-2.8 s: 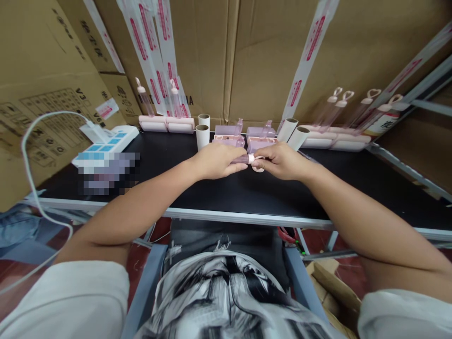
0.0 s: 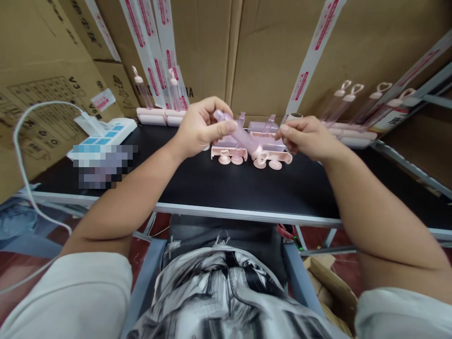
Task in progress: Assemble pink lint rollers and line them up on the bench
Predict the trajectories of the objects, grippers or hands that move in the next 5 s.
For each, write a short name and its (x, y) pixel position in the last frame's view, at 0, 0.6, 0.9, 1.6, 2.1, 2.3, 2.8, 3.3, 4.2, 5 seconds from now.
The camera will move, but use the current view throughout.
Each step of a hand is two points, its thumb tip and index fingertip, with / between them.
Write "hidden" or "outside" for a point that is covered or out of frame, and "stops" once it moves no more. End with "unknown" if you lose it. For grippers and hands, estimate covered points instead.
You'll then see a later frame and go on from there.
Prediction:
translucent purple roller handle: (237, 133) (235, 176) (237, 174) (228, 175) stops
white lint paper roll: hidden (297, 138) (297, 139) (307, 114) (246, 151) (243, 144) (241, 141) (241, 140) (245, 154) (243, 144)
round pink end plug: (260, 164) (260, 164) (260, 164) (260, 164) (260, 164) (259, 164) (260, 159) (260, 157) (264, 141) (255, 134)
left hand: (239, 125)/(230, 120) (237, 186)/(240, 176) (240, 183)/(239, 175) (251, 166)/(266, 145) (255, 167)/(254, 142) (254, 162)/(247, 139) (254, 160)/(246, 137) (253, 160)/(245, 138) (253, 167)/(247, 153) (257, 158)/(248, 144)
right hand: (277, 129)/(280, 143) (304, 121)/(304, 121) (301, 125)/(304, 125) (316, 103)/(315, 98) (258, 152)/(267, 154) (258, 162)/(266, 160) (258, 164)/(262, 163) (260, 162)/(259, 159) (259, 141)/(257, 143) (260, 154)/(250, 135)

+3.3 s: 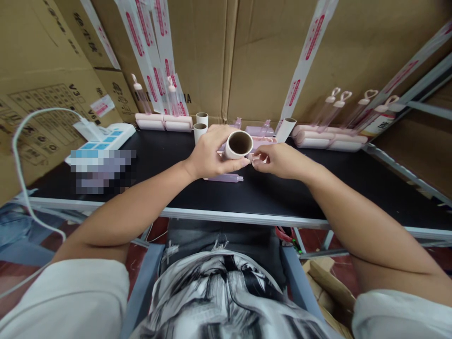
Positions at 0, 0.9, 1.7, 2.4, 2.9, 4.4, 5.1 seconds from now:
white lint paper roll: (237, 144) (241, 157) (239, 148) (238, 148) (236, 149) (224, 139) (223, 137)
round pink end plug: (256, 160) (259, 146) (249, 140) (247, 140) (243, 135) (220, 114) (219, 112)
left hand: (249, 164)/(241, 142) (249, 170)/(244, 157) (253, 162)/(245, 148) (255, 163)/(244, 149) (253, 158)/(247, 132) (233, 125)/(223, 112) (231, 124)/(223, 112)
right hand: (256, 165)/(255, 162) (254, 145)/(253, 147) (256, 157)/(245, 140) (253, 163)/(245, 137) (262, 154)/(254, 131) (261, 167)/(262, 164) (263, 169)/(265, 167)

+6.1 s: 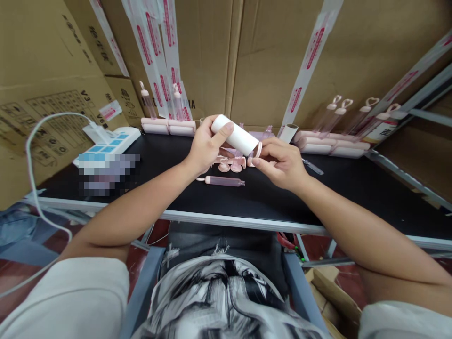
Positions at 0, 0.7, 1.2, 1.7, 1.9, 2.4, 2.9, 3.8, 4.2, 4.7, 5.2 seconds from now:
translucent purple roller handle: (225, 181) (225, 181) (225, 181) (225, 181) (225, 181) (225, 181) (225, 181) (232, 181) (233, 182) (241, 171) (243, 158)
white lint paper roll: (235, 136) (242, 143) (265, 153) (293, 144) (293, 147) (296, 146) stops
round pink end plug: (216, 122) (225, 127) (263, 129) (300, 133) (299, 135) (301, 134) (304, 134) (304, 134) (304, 134) (304, 134) hidden
round pink end plug: (258, 151) (258, 159) (268, 178) hidden hidden hidden hidden hidden hidden hidden hidden
pink roller frame: (251, 162) (251, 162) (251, 162) (251, 162) (251, 162) (251, 162) (251, 162) (261, 162) (260, 162) (270, 161) (269, 150)
left hand: (234, 121)/(224, 121) (241, 126)/(236, 128) (254, 146)/(247, 140) (248, 135)/(239, 138) (249, 136)/(240, 143) (250, 137)/(239, 146) (251, 138)/(239, 147) (231, 188)/(225, 182) (232, 188)/(228, 184) (241, 181)/(234, 176) (248, 165)/(242, 159)
right hand: (251, 161)/(257, 165) (250, 168)/(263, 155) (254, 185)/(266, 133) (295, 134)/(291, 146) (295, 135)/(291, 146) (298, 130)/(295, 139) (307, 121)/(308, 127) (262, 167)/(257, 162) (263, 166)/(261, 161) (258, 158)/(272, 163) (270, 142)/(271, 151)

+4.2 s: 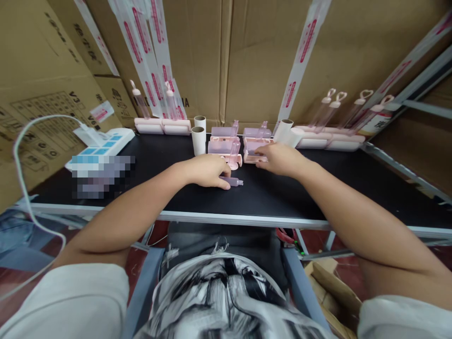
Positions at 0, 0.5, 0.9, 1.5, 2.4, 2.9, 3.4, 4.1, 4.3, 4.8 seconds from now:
translucent purple roller handle: (230, 181) (237, 169) (238, 156) (242, 159) (241, 160) (230, 144) (235, 146) (236, 158) (236, 157) (238, 161)
white lint paper roll: (293, 137) (293, 137) (293, 137) (293, 137) (293, 137) (293, 137) (290, 142) (265, 151) (265, 150) (269, 158)
round pink end plug: (298, 130) (298, 130) hidden hidden hidden hidden (297, 130) (274, 129) (273, 130) hidden
pink roller frame: (256, 159) (265, 158) (261, 147) (256, 152) (249, 157) (243, 127) (247, 134) (247, 154) (247, 153) (254, 159)
left hand: (228, 187)/(224, 182) (237, 180)/(231, 174) (243, 163)/(238, 157) (244, 164)/(237, 167) (245, 166)/(236, 166) (237, 140)/(231, 147) (245, 148)/(235, 156) (241, 161)/(228, 169) (239, 161)/(227, 168) (241, 168)/(235, 167)
right hand: (259, 163)/(257, 158) (254, 155)/(268, 160) (264, 138)/(266, 147) (259, 146)/(252, 151) (252, 151)/(255, 159) (286, 122)/(287, 126) (285, 147)/(293, 139) (260, 153)/(266, 135) (262, 150)/(261, 138) (266, 133)/(251, 146)

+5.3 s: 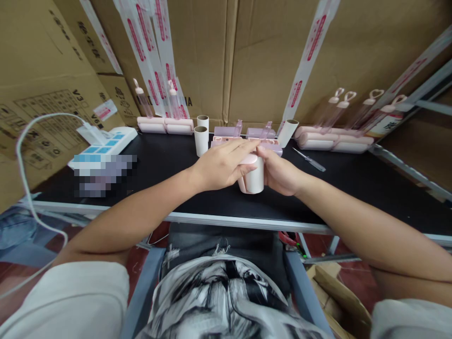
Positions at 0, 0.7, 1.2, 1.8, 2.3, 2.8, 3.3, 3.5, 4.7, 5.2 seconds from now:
translucent purple roller handle: hidden hidden hidden hidden (207, 190) (208, 186) (230, 143) (228, 143) (226, 145) (215, 140)
pink heart-loop handle cap: hidden (191, 165) (189, 169) (184, 173) (193, 193) (195, 191) hidden hidden hidden hidden
white lint paper roll: (254, 177) (251, 176) (252, 181) (250, 184) (251, 174) (250, 170) (256, 122) (258, 128) (247, 127) (235, 110)
pink roller frame: (243, 179) (238, 180) (237, 190) (235, 191) (239, 181) (238, 177) (239, 130) (239, 134) (238, 135) (227, 122)
translucent purple roller cover: (271, 150) (271, 150) (271, 150) (271, 150) (271, 150) (271, 150) (268, 157) (268, 157) (244, 185) (254, 175)
left hand: (253, 172)/(261, 145) (247, 157)/(256, 150) (250, 163)/(253, 160) (255, 164)/(249, 163) (257, 180)/(261, 150) (258, 173)/(249, 132) (243, 141)/(225, 150) (243, 146)/(228, 150) (243, 142)/(224, 152) (235, 128)/(219, 141)
right hand: (253, 144)/(236, 153) (255, 142)/(234, 168) (254, 152)/(239, 175) (251, 158)/(237, 177) (250, 153)/(239, 177) (249, 153)/(239, 174) (262, 143)/(263, 136) (258, 158)/(257, 145) (262, 192)/(247, 187) (257, 189)/(264, 189)

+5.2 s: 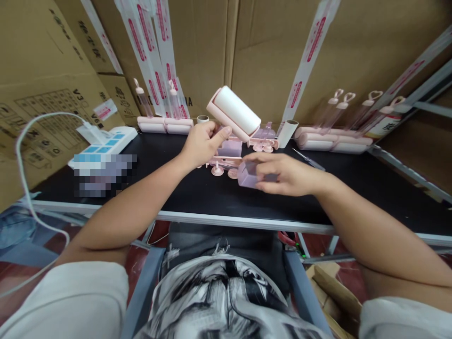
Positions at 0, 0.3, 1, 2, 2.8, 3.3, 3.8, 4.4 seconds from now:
translucent purple roller handle: (216, 139) (222, 140) (230, 145) (228, 146) (234, 160) (370, 81) hidden hidden
pink heart-loop handle cap: hidden hidden hidden hidden (211, 179) (423, 34) hidden hidden
white lint paper roll: (237, 110) (245, 119) (256, 135) (253, 126) (262, 139) (324, 119) (329, 132) (336, 152)
pink roller frame: (228, 121) (234, 128) (243, 141) (240, 136) (254, 136) (325, 111) (330, 125) (337, 145)
translucent purple roller cover: (254, 175) (309, 128) (274, 116) (255, 124) (266, 140) (322, 122) (328, 135) (336, 155)
left hand: (236, 128)/(219, 141) (238, 136)/(222, 147) (245, 150)/(231, 156) (243, 145)/(232, 152) (246, 160)/(244, 158) (243, 135)/(240, 141) (232, 132)/(231, 133) (210, 132)/(210, 135)
right hand: (258, 189)/(264, 188) (314, 123)/(325, 104) (281, 131)/(297, 127) (256, 153)/(267, 115) (244, 164)/(244, 143) (337, 106)/(353, 103) unknown

